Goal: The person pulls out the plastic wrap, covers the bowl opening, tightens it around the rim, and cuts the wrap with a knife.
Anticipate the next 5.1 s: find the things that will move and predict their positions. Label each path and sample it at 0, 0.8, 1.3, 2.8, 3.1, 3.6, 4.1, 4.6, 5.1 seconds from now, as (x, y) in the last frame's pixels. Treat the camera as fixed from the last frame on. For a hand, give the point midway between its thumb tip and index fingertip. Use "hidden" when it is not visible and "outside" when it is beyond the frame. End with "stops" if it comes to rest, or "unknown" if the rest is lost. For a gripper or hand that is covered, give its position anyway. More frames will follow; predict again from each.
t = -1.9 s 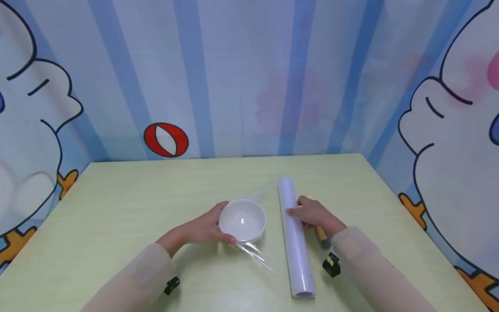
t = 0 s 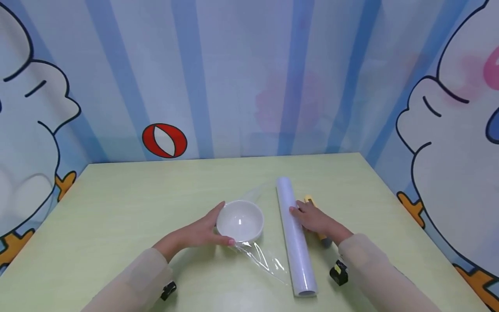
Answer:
yellow utility knife: (317, 221) (317, 222) (319, 198) (319, 198) (317, 202) (317, 202) (319, 204) (321, 207) (323, 208)
right hand: (289, 206) (314, 220) (312, 196) (313, 197) stops

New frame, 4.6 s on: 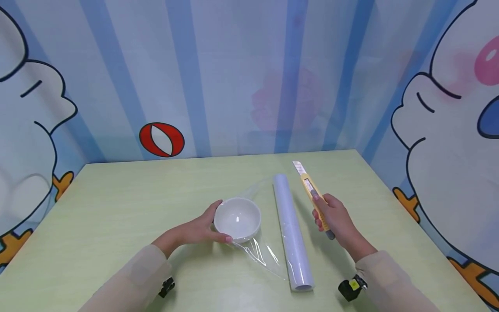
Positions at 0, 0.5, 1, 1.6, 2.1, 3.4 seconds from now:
yellow utility knife: (317, 202) (318, 203) (317, 204) (302, 213) (292, 208) (277, 204)
left hand: (230, 214) (227, 211) (230, 186) (256, 185) (256, 189) (261, 187)
right hand: (308, 198) (309, 197) (306, 194) (296, 203) (286, 199) (276, 196)

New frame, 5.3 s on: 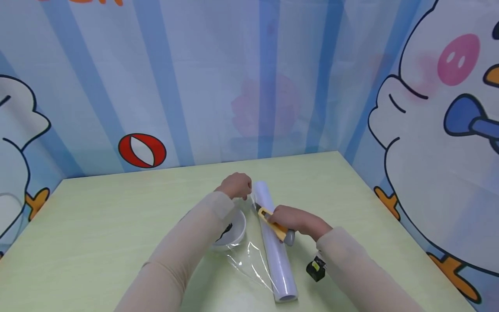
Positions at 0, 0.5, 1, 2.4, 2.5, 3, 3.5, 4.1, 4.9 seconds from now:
yellow utility knife: (275, 225) (286, 242) (302, 264) (332, 304) (329, 295) (312, 274) (293, 231) (289, 221) (292, 219)
white bowl: (232, 230) (232, 230) (232, 230) (232, 230) (232, 230) (232, 230) (216, 230) stops
clear sheet of plastic wrap: (246, 236) (245, 235) (243, 234) (242, 233) (242, 233) (237, 231) stops
left hand: (249, 190) (248, 189) (246, 188) (250, 185) (249, 185) (220, 194) (214, 224) stops
right hand: (268, 217) (275, 231) (287, 252) (314, 288) (314, 280) (301, 259) (282, 214) (277, 204) (282, 206)

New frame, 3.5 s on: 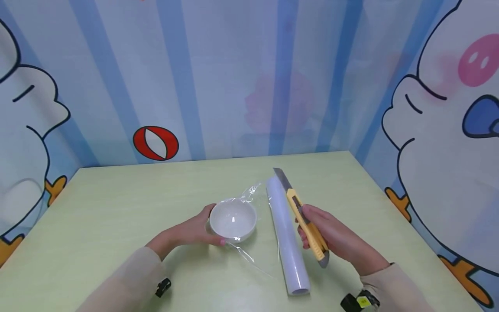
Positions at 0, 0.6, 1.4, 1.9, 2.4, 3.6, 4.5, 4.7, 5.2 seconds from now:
yellow utility knife: (306, 226) (302, 217) (304, 215) (307, 216) (314, 213) (323, 213) stops
right hand: (294, 209) (288, 200) (293, 202) (298, 207) (305, 207) (315, 198) (251, 192) (255, 194) (252, 206)

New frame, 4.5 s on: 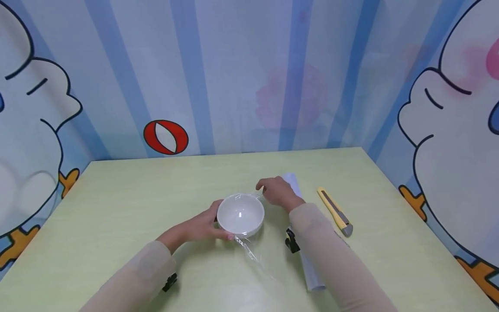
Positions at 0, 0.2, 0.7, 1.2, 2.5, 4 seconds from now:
clear sheet of plastic wrap: (252, 220) (252, 221) (249, 223) (249, 223) (245, 223) (238, 218)
right hand: (261, 187) (265, 190) (262, 201) (260, 211) (263, 204) (259, 226)

